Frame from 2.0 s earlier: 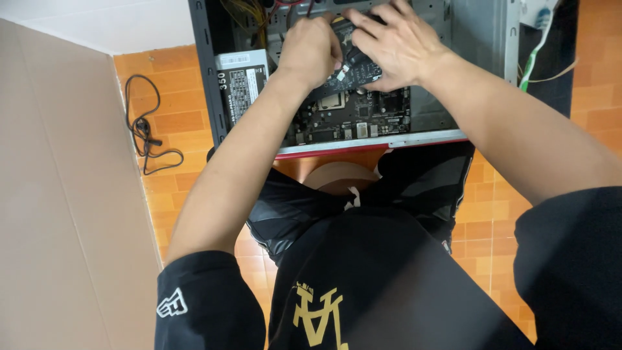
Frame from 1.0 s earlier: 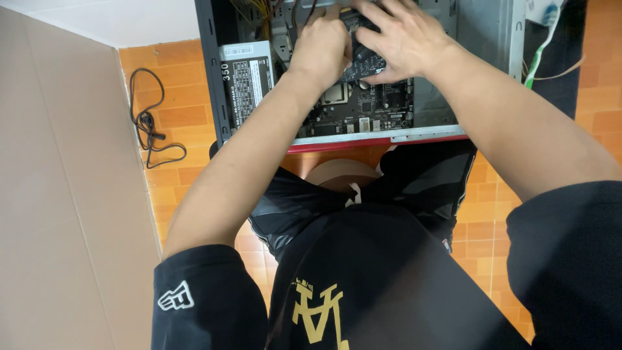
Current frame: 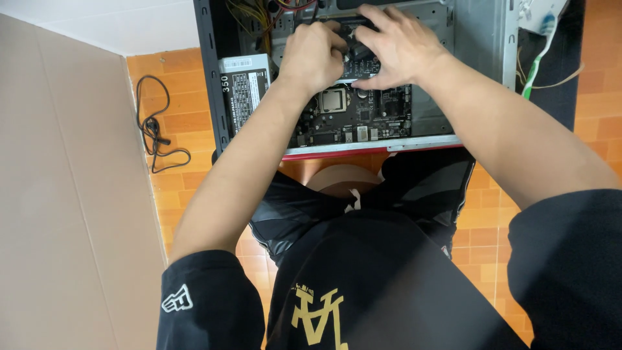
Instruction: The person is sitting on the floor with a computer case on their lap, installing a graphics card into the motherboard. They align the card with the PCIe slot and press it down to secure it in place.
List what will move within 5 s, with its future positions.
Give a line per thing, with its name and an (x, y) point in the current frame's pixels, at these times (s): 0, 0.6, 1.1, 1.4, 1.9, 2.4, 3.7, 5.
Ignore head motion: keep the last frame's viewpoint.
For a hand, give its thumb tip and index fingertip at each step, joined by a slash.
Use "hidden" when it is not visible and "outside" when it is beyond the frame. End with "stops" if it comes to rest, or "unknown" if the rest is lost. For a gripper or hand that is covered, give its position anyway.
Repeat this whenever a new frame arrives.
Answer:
left hand: (325, 57)/(341, 64) (329, 60)/(344, 64) (332, 57)/(344, 52) (336, 62)/(346, 65) (343, 67)/(342, 58) (344, 70)/(344, 60) (338, 72)/(339, 71) (333, 64)/(334, 70)
right hand: (359, 87)/(361, 34) (360, 88)/(360, 39) (359, 88)/(360, 40) (356, 91)/(358, 42) (359, 91)/(356, 43) (359, 91)/(357, 43) (358, 91)/(356, 45) (364, 86)/(371, 52)

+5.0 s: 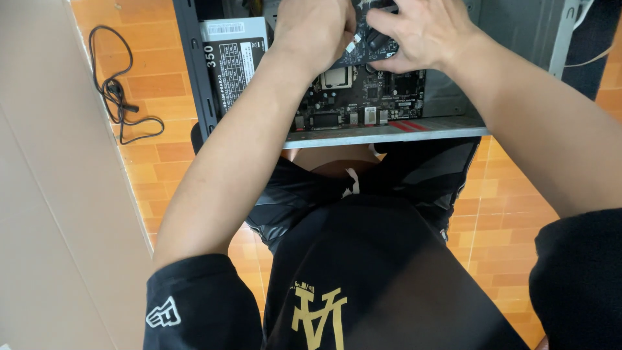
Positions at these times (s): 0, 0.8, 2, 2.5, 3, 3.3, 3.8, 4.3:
left hand: (342, 33)/(343, 42) (331, 32)/(341, 35) (349, 41)/outside (346, 52)/(355, 43) (351, 57)/(361, 44) (350, 48)/(353, 4) (355, 50)/(349, 39) (354, 45)/(357, 43)
right hand: (375, 62)/(388, 21) (375, 62)/(386, 19) (374, 64)/(380, 16) (375, 68)/(378, 16) (374, 69)/(377, 20) stops

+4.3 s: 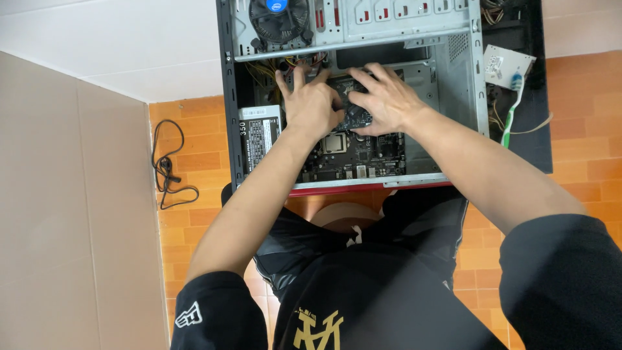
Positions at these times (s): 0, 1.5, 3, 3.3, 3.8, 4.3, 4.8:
left hand: (338, 116)/(341, 114) (337, 115)/(336, 108) (331, 106)/(334, 85) (329, 109)/(338, 108) (332, 108)/(337, 85) (334, 104)/(340, 96) (334, 113)/(340, 77)
right hand: (359, 132)/(356, 102) (355, 132)/(357, 94) (352, 129)/(353, 101) (350, 126)/(351, 104) (351, 127)/(350, 104) (350, 127)/(342, 104) (354, 130)/(348, 103)

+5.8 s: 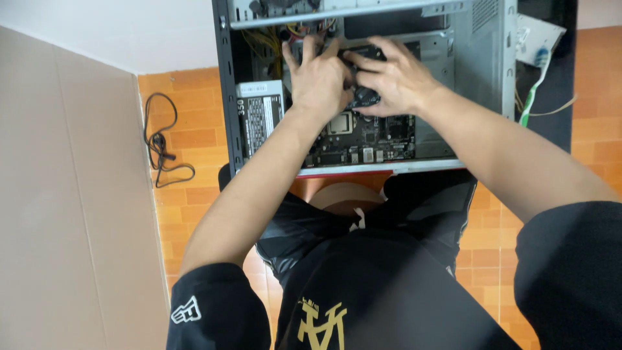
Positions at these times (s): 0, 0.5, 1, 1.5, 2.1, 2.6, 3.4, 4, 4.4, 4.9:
left hand: (343, 97)/(348, 92) (348, 95)/(353, 86) (338, 98)/(355, 90) (342, 98)/(353, 94) (338, 84)/(342, 83) (332, 83)/(336, 79) (335, 86)/(344, 90) (341, 82)/(343, 85) stops

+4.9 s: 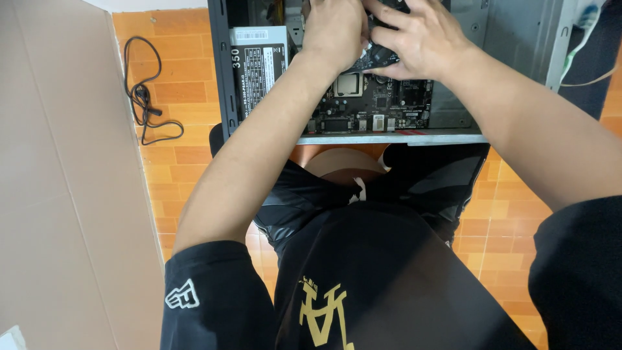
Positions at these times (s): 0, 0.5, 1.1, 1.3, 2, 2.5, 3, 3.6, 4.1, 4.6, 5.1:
left hand: (358, 36)/(360, 41) (357, 39)/(359, 41) (355, 42)/(360, 45) (357, 41)/(362, 43) (352, 39)/(358, 45) (351, 43)/outside (368, 44)/(367, 45) (361, 52)/(371, 42) (369, 49)/(373, 33) (359, 49)/(370, 25) (367, 45)/(369, 35)

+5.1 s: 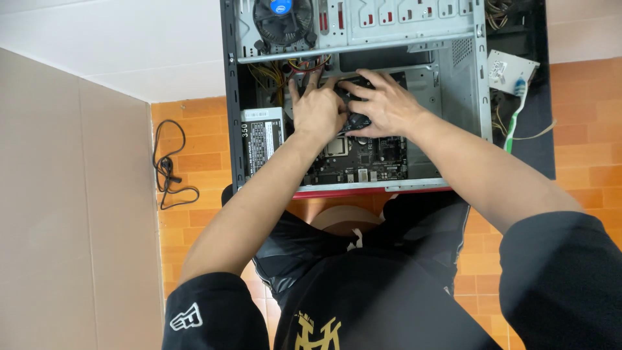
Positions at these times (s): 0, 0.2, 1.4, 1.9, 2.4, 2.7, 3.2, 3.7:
left hand: (344, 116)/(345, 109) (343, 119)/(348, 114) (344, 118)/(343, 119) (345, 119)/(349, 116) (339, 120)/(343, 117) (344, 115)/(348, 114) (337, 112)/(342, 110) (343, 136)/(339, 95)
right hand: (348, 133)/(352, 108) (348, 133)/(351, 109) (351, 136)/(352, 109) (351, 135)/(351, 108) (352, 138)/(352, 100) (362, 100)/(356, 102) (352, 108)/(356, 105) (350, 106)/(353, 98)

